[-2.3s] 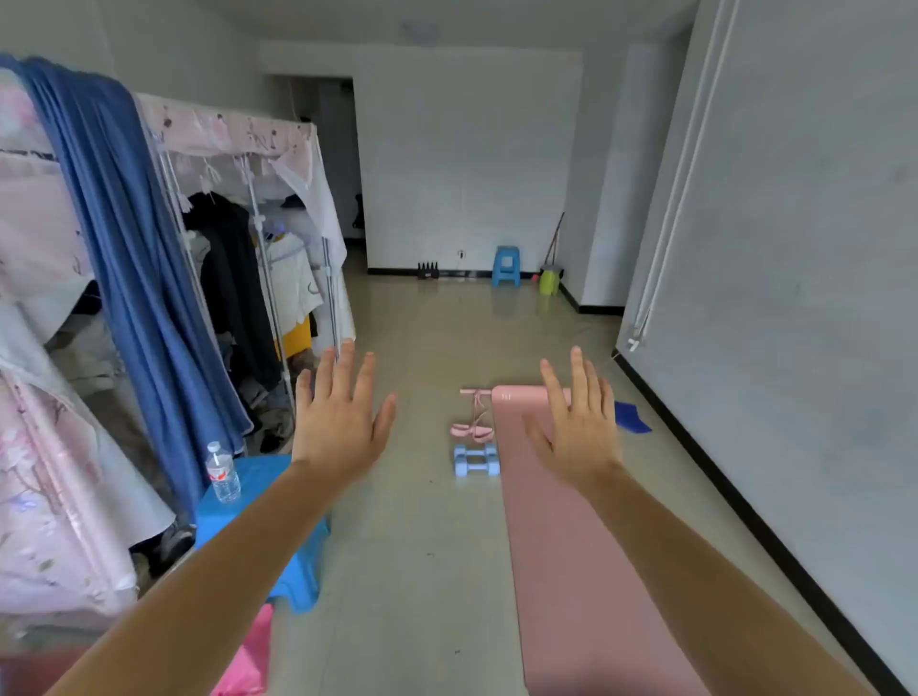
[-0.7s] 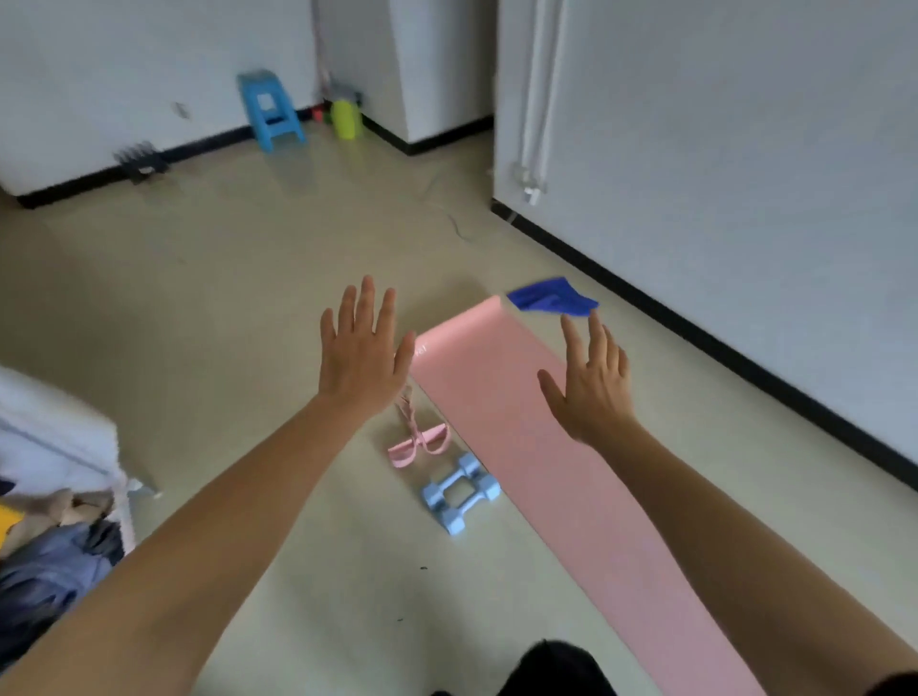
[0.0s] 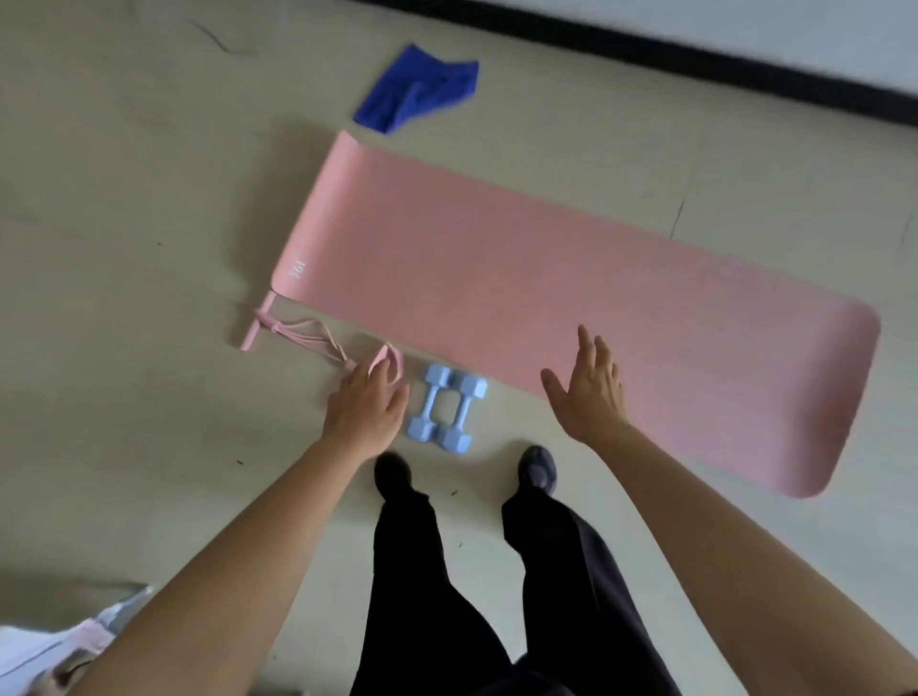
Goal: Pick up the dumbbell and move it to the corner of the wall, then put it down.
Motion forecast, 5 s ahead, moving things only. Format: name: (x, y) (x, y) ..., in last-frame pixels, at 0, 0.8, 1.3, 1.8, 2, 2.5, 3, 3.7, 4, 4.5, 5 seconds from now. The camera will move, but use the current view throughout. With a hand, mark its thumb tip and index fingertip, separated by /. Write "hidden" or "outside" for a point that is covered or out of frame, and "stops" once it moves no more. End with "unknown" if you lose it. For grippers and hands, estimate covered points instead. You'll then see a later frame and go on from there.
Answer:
light blue dumbbell: (429, 402) (430, 396) (410, 410) (377, 394) (342, 353) (563, 185) hidden hidden hidden hidden outside
light blue dumbbell: (462, 412) (464, 406) (479, 422) (503, 401) (547, 388) outside hidden hidden hidden hidden hidden
left hand: (401, 382)/(385, 359) (435, 393)/(432, 395) (418, 404)/(418, 406) (396, 377)/(390, 383) (362, 326)/(352, 349) (799, 29)/(658, 177) unknown
right hand: (548, 368)/(587, 326) (458, 411)/(470, 409) (469, 422)/(470, 423) (480, 387)/(484, 394) (511, 352)/(518, 377) outside unknown

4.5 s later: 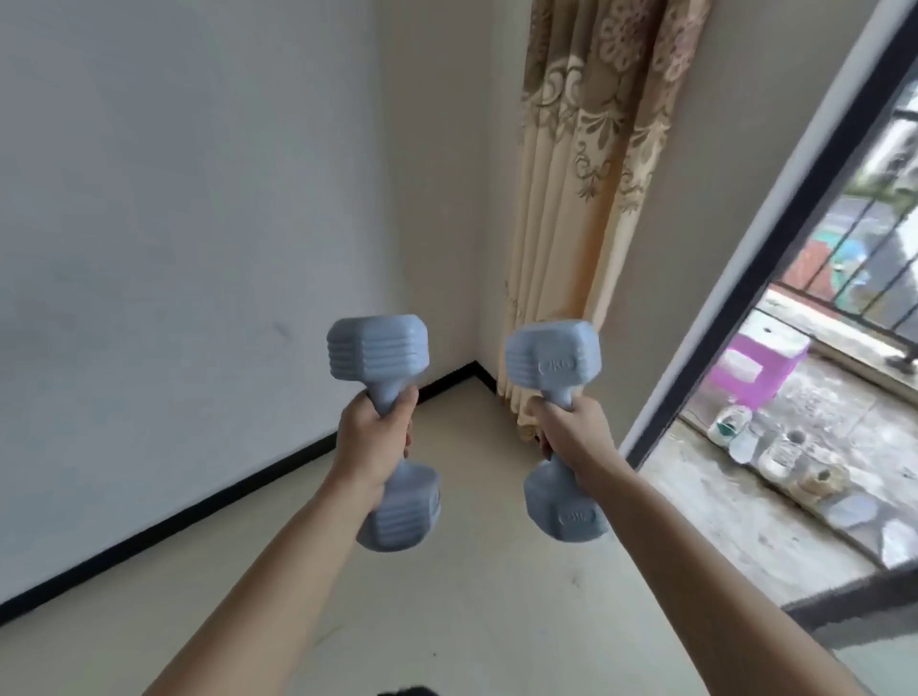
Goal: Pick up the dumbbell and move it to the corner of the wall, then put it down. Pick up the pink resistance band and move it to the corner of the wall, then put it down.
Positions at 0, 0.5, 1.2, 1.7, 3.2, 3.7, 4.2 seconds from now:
light blue dumbbell: (389, 431) (375, 376) (390, 400) (406, 476) (401, 455) stops
light blue dumbbell: (561, 429) (456, 319) (448, 333) (451, 422) (411, 423) stops
left hand: (410, 390)/(405, 416) (380, 315)/(379, 320) (394, 344)/(395, 344) (407, 435)/(405, 438) (360, 350)/(347, 346) (257, 206)/(218, 189) (107, 490)/outside
right hand: (533, 411)/(539, 426) (440, 316)/(444, 319) (433, 333)/(437, 335) (443, 426)/(447, 426) (395, 332)/(393, 326) (293, 195)/(280, 173) (133, 372)/(69, 325)

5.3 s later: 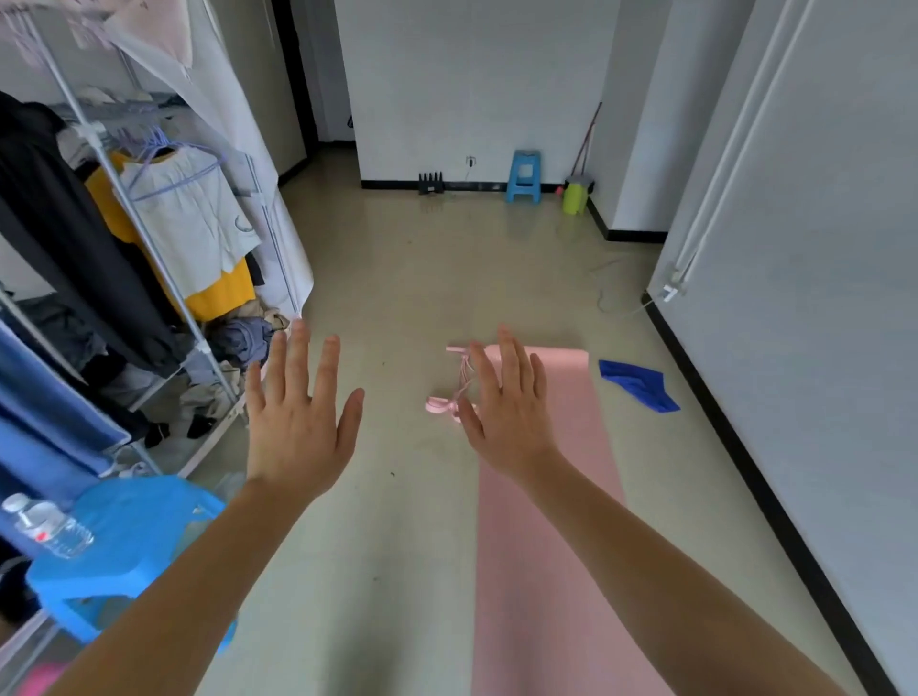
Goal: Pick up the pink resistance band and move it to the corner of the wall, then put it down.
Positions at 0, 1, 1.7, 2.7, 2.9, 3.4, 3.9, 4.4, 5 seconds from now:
pink resistance band: (456, 390) (456, 390) (456, 390) (456, 390) (456, 390) (460, 386) (459, 337) (486, 249) (447, 269)
left hand: (354, 393)/(325, 341) (406, 212)/(404, 197) (454, 206)/(465, 197) (463, 319)/(477, 318) (455, 351)/(472, 349) (455, 366)/(463, 370) (455, 320)/(459, 319) (486, 229)/(488, 227) (460, 243)/(454, 239)
right hand: (465, 398)/(478, 348) (466, 247)/(483, 228) (483, 232)/(501, 224) (466, 340)/(481, 341) (454, 370)/(468, 372) (451, 393)/(464, 395) (450, 343)/(461, 343) (469, 258)/(483, 250) (408, 272)/(419, 271)

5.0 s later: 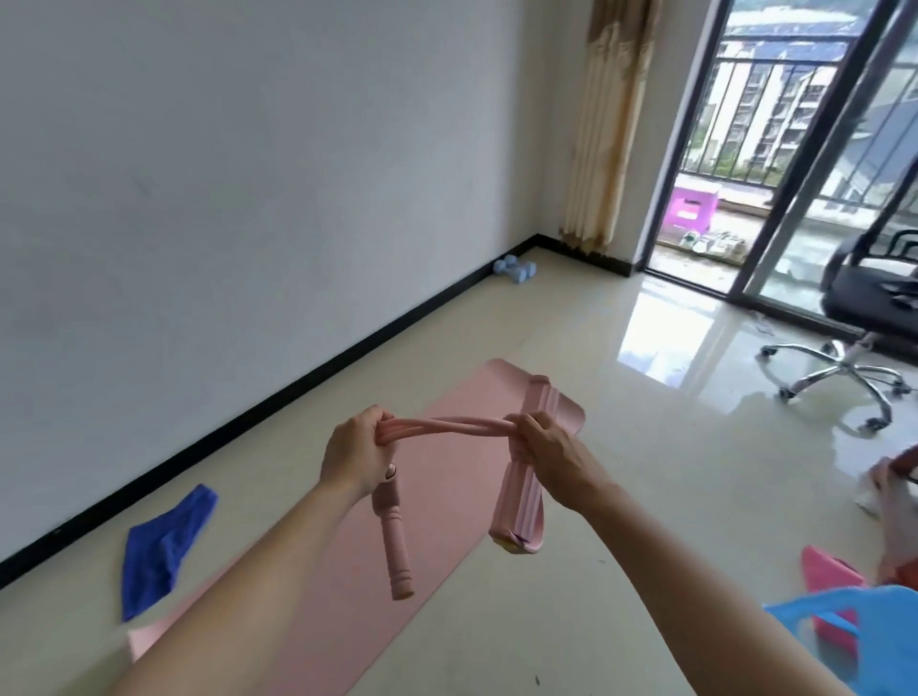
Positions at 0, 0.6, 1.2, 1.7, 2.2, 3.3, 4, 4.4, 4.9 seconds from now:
pink resistance band: (452, 426) (597, 274) (619, 169) (584, 144) (525, 163) (502, 264) (490, 285) (495, 271) (495, 271)
left hand: (391, 436)/(397, 438) (554, 276)/(562, 270) (591, 171)/(596, 164) (569, 144)/(569, 138) (513, 166)/(513, 162) (496, 268)/(496, 263) (480, 294)/(471, 294) (491, 278)/(482, 277) (479, 177)/(468, 174)
right hand: (523, 439)/(507, 426) (644, 281)/(635, 276) (652, 176)/(645, 173) (604, 149)/(599, 151) (542, 163)/(538, 164) (510, 262)/(506, 263) (501, 282)/(488, 279) (506, 268)/(498, 265) (498, 175)/(497, 166)

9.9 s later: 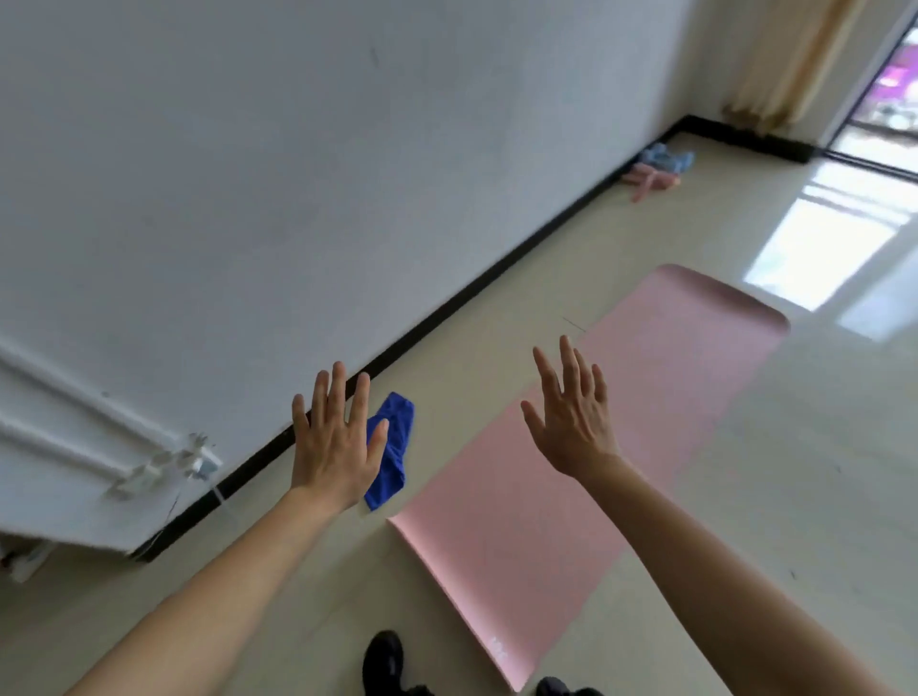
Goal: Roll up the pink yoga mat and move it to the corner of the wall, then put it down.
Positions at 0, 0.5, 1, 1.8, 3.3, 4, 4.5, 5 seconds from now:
pink yoga mat: (595, 452) (595, 452) (595, 452) (494, 550) (513, 532) (545, 488) (537, 499) (546, 493)
left hand: (383, 424)/(358, 383) (420, 502)/(420, 471) (432, 606)/(438, 583) (455, 574)/(464, 561) (480, 581)/(500, 537) (505, 546)/(523, 505) (490, 539)/(505, 522) (485, 532)/(508, 518)
right hand: (525, 405)/(542, 350) (489, 527)/(513, 494) (462, 635)/(471, 608) (488, 612)/(502, 594) (519, 593)/(541, 572) (539, 547)/(556, 537) (516, 573)/(532, 545) (513, 562)/(539, 541)

